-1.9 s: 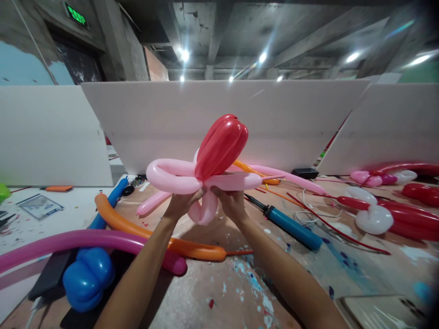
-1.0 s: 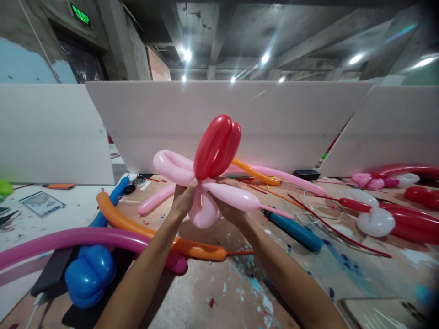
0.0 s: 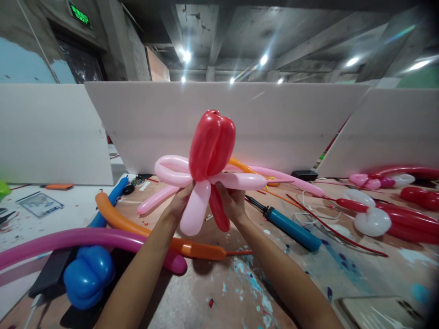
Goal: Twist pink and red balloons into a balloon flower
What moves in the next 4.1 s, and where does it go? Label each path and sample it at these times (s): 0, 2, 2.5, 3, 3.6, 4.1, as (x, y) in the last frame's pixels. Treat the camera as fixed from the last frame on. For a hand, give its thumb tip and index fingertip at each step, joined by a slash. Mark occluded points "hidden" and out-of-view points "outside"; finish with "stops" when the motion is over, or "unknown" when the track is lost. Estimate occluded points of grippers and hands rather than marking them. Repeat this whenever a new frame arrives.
pink and red balloon flower: (206, 174) (209, 185) (212, 189) (216, 190) (206, 192) (213, 205)

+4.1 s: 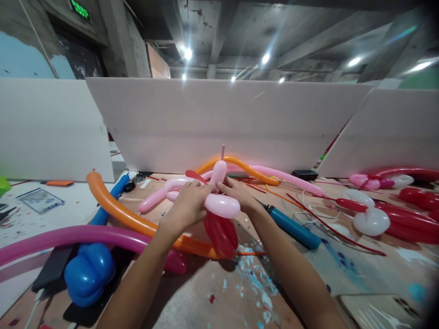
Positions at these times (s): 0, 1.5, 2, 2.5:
pink and red balloon flower: (215, 203) (218, 197) (218, 191) (208, 184)
left hand: (204, 204)/(216, 194) (211, 192)/(205, 177) (209, 187)/(199, 176) (203, 182)/(197, 171)

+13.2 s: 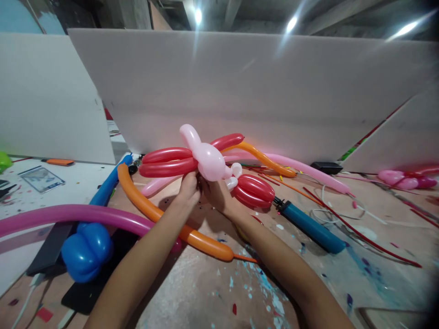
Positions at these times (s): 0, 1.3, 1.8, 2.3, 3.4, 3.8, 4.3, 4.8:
pink and red balloon flower: (195, 160) (190, 160) (191, 159) (207, 164) (209, 166) (203, 178) (204, 177) (209, 174)
left hand: (202, 169)/(199, 168) (198, 171)/(191, 171) unknown
right hand: (201, 180)/(197, 183) (201, 178)/(198, 185) (200, 187)/(196, 188) (200, 177)/(190, 169) (198, 168)/(200, 166) (199, 170)/(200, 171) (205, 169)/(201, 166) (210, 161)/(203, 161)

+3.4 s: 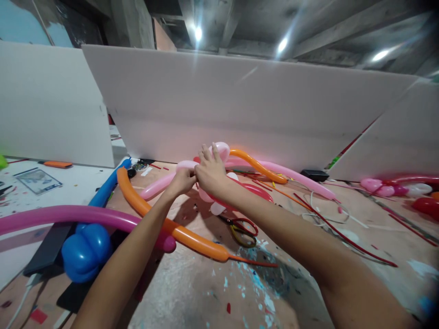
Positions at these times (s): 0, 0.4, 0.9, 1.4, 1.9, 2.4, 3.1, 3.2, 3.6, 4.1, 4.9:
pink and red balloon flower: (207, 171) (202, 181) (202, 180) (208, 178) (204, 179) (205, 177) (197, 183) (197, 183) (202, 184) (204, 184) (209, 187)
left hand: (198, 177)/(199, 182) (196, 177)/(192, 184) (199, 173)/(199, 165) (208, 177)/(211, 155) (208, 166)/(210, 172) (200, 166)/(205, 161) (199, 170)/(202, 169) (200, 172)/(202, 172) (198, 169)/(202, 170) (199, 169)/(204, 164) (205, 168)/(207, 172)
right hand: (197, 173)/(199, 171) (198, 174)/(198, 175) (203, 173)/(199, 170) (208, 165)/(202, 166) (209, 157)/(210, 163) (208, 164)/(205, 167) (203, 173)/(202, 175) (201, 174)/(202, 176) (201, 171)/(200, 173) (201, 164)/(200, 162) (214, 167)/(214, 176)

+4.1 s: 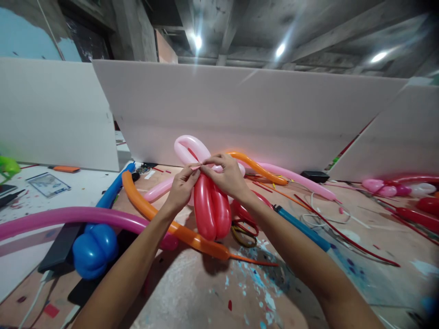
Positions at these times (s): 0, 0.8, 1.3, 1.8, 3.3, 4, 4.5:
pink and red balloon flower: (205, 185) (210, 187) (212, 215) (210, 232) (208, 212) (205, 184) (205, 179)
left hand: (200, 171)/(205, 166) (206, 169)/(208, 173) (205, 178)/(209, 178) (195, 193)/(204, 192) (191, 161)/(192, 163) (211, 176)/(211, 176) (210, 182)/(216, 177)
right hand: (202, 166)/(201, 164) (214, 168)/(214, 177) (211, 181)/(219, 188) unknown

